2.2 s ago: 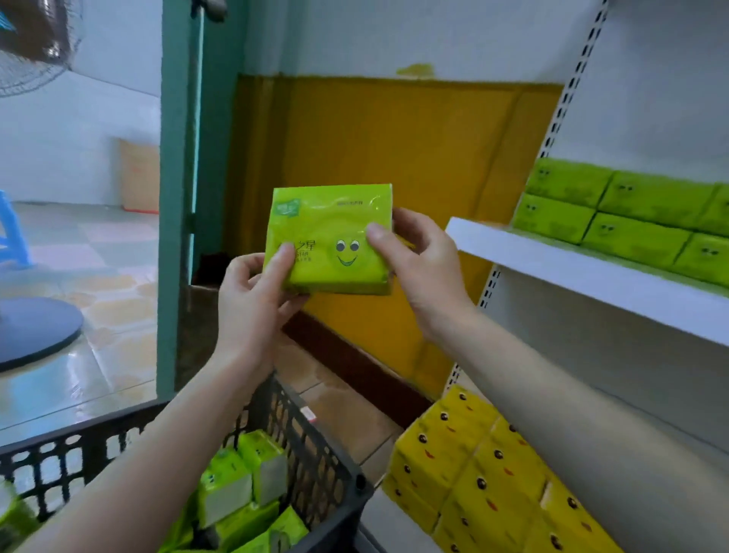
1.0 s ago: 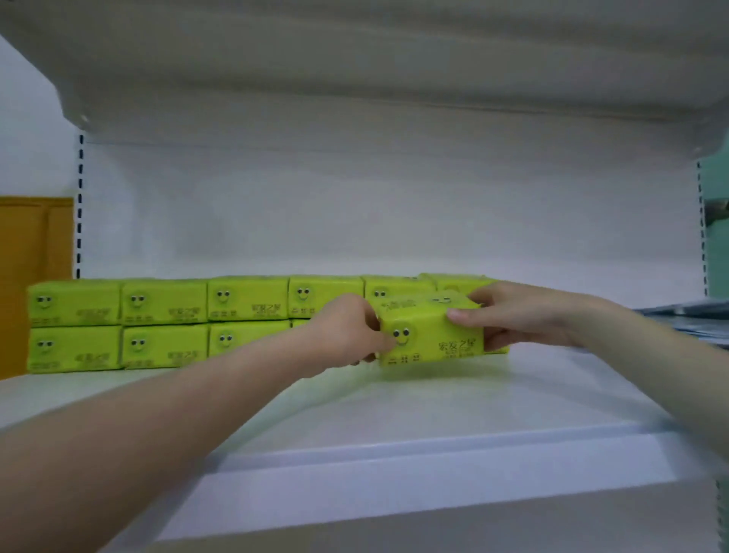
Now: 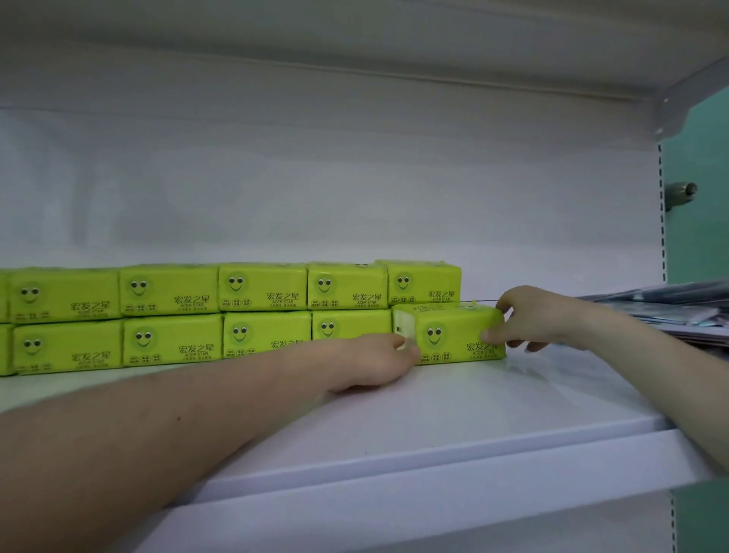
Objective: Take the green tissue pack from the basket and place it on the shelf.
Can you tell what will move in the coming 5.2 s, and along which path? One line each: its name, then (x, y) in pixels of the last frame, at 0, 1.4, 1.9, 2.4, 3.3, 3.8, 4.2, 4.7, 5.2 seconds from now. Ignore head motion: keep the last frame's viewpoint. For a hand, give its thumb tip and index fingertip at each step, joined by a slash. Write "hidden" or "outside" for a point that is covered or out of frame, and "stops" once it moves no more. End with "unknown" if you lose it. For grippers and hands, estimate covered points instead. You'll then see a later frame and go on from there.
green tissue pack: hidden hidden hidden hidden hidden outside (401, 239) (450, 282) (449, 283)

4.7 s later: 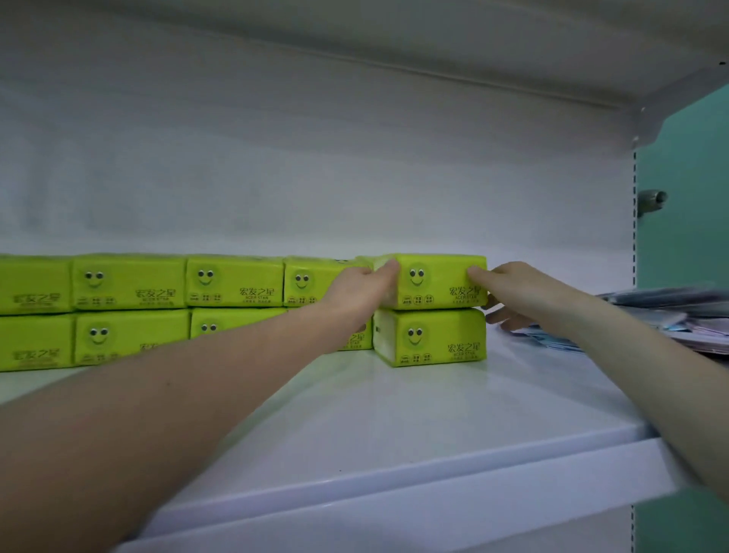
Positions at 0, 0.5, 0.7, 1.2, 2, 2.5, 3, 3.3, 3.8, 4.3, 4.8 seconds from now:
left hand: (395, 260)/(392, 283) (412, 298)/(391, 306) (383, 283)/(361, 263) outside unknown
right hand: (465, 267)/(470, 293) (475, 266)/(487, 271) (437, 251)/(440, 240) outside unknown

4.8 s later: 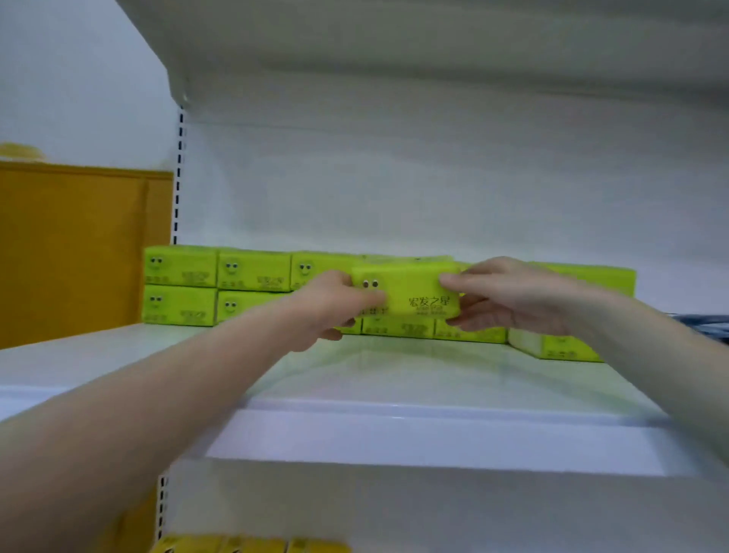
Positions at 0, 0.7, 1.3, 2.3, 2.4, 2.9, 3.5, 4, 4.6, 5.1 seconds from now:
green tissue pack: (406, 290) (478, 329) (486, 330) hidden hidden hidden hidden hidden hidden hidden
left hand: (386, 288)/(370, 297) (448, 332)/(438, 331) (449, 326)/(444, 332) outside outside unknown
right hand: (436, 279)/(434, 297) (513, 329)/(513, 307) (509, 328)/(505, 306) outside outside unknown

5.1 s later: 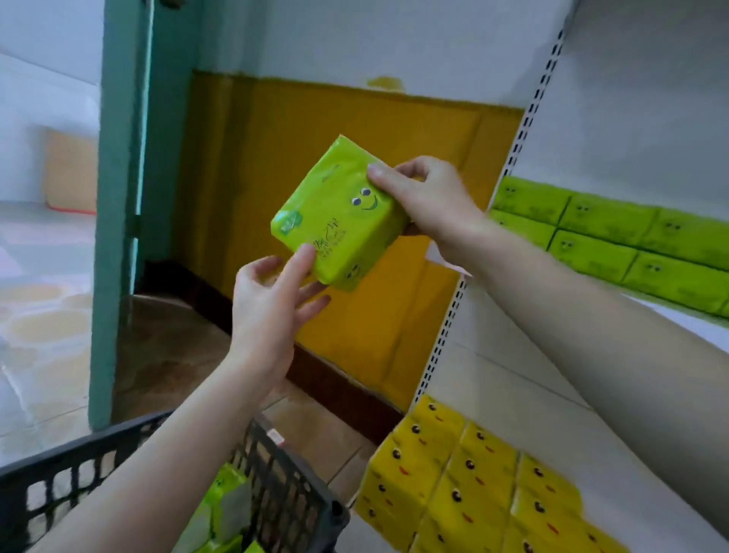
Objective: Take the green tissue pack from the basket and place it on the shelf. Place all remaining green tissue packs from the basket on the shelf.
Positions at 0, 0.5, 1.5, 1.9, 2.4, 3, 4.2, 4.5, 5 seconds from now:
green tissue pack: (341, 213) outside outside outside outside outside stops
green tissue pack: (230, 498) hidden hidden hidden hidden hidden (215, 477) (215, 483) (158, 507)
left hand: (304, 240)/(287, 250) outside outside outside outside (682, 276)/(646, 258) (174, 519)/(145, 538) (184, 503)/(149, 527) (116, 517)/(84, 525)
right hand: (363, 164)/(382, 177) outside outside outside outside (682, 280)/(695, 280) (205, 500)/(215, 472) (223, 474)/(229, 456) (188, 436)/(199, 442)

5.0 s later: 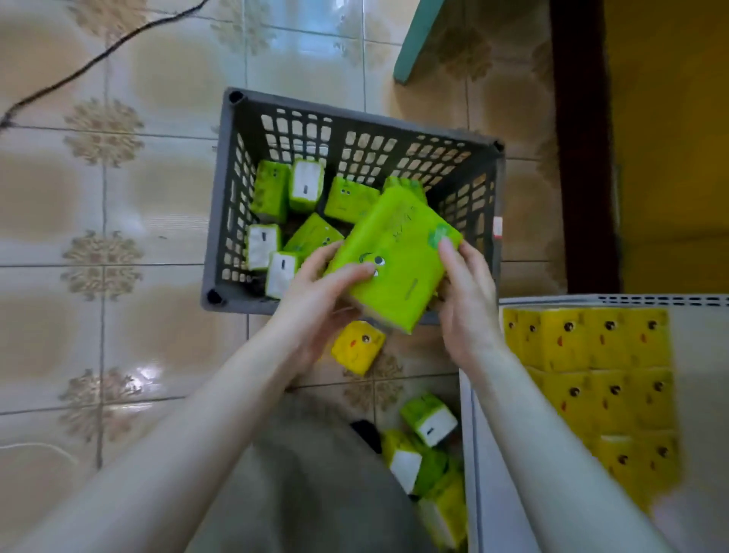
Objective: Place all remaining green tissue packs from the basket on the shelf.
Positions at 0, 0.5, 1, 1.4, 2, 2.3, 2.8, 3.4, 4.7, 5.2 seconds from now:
green tissue pack: (395, 259) (350, 265) (684, 512) hidden hidden outside outside outside hidden hidden
left hand: (373, 268)/(359, 243) (294, 248)/(300, 213) unknown
right hand: (435, 241)/(440, 235) (438, 230)/(431, 227) outside unknown

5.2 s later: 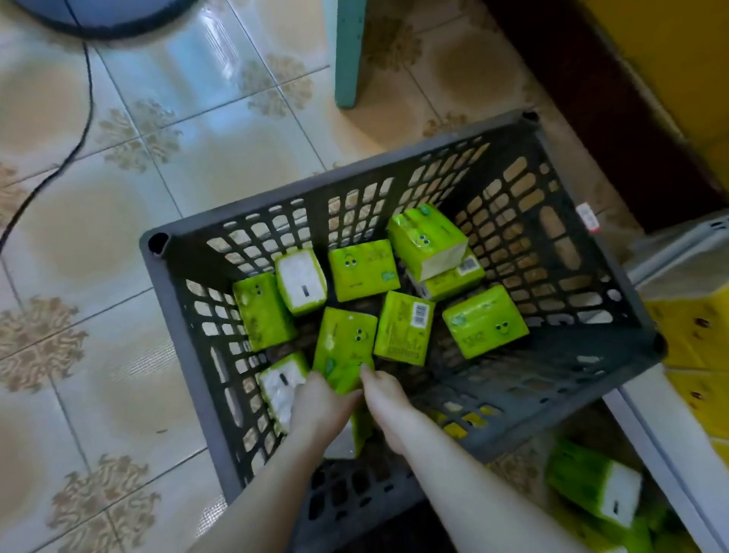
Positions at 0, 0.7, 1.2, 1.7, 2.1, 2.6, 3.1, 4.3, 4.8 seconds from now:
green tissue pack: (345, 428) (699, 286) hidden hidden hidden hidden hidden hidden hidden
left hand: (360, 383)/(328, 382) (486, 202)/(504, 169) unknown
right hand: (361, 366)/(352, 377) outside/(664, 224) unknown

